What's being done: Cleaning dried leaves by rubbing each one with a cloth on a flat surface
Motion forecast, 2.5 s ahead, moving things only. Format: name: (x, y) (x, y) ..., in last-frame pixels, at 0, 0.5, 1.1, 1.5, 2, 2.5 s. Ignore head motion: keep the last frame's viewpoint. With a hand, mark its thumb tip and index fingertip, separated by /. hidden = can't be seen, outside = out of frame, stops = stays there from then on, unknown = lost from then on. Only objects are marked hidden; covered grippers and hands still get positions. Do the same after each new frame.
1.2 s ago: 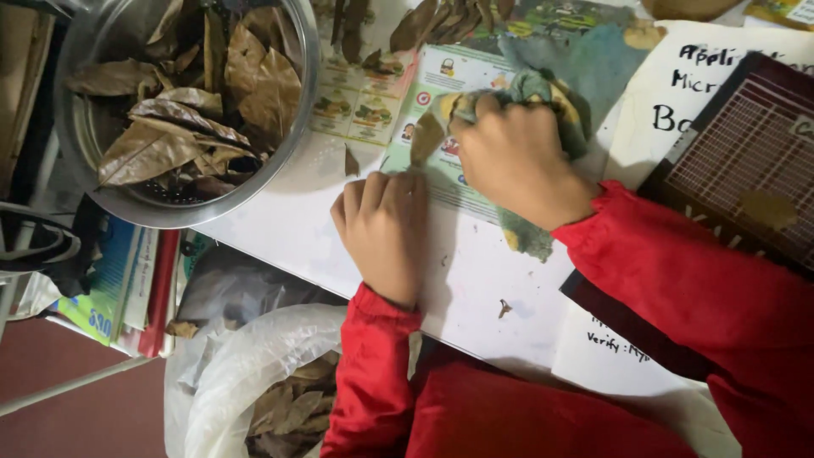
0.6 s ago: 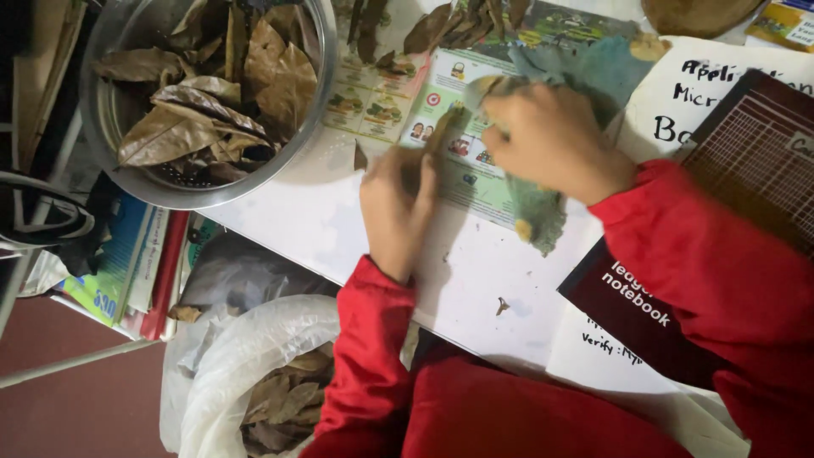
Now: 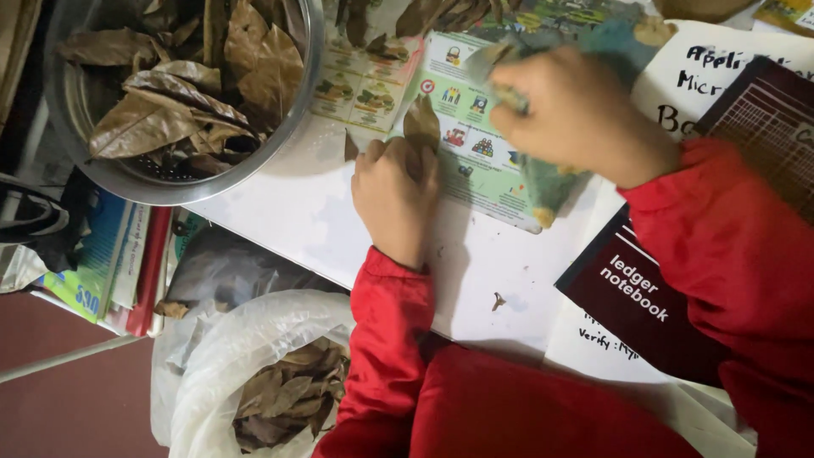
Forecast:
blue-green cloth with yellow spots: (560, 83) (534, 101) (527, 101) (527, 109) (524, 124) (523, 121)
small brown dried leaf: (422, 130) (435, 153) (434, 156) (444, 132) (442, 133) (440, 126)
left hand: (422, 154)/(411, 174) (432, 197)/(428, 175) (421, 200)/(420, 179) (425, 201)/(420, 176) (430, 201)/(421, 191) (435, 201)/(428, 192)
right hand: (504, 108)/(527, 123) (485, 151)/(481, 162) (478, 152)/(471, 148) (474, 179)/(485, 184) (460, 192)/(462, 191) (465, 189)/(469, 193)

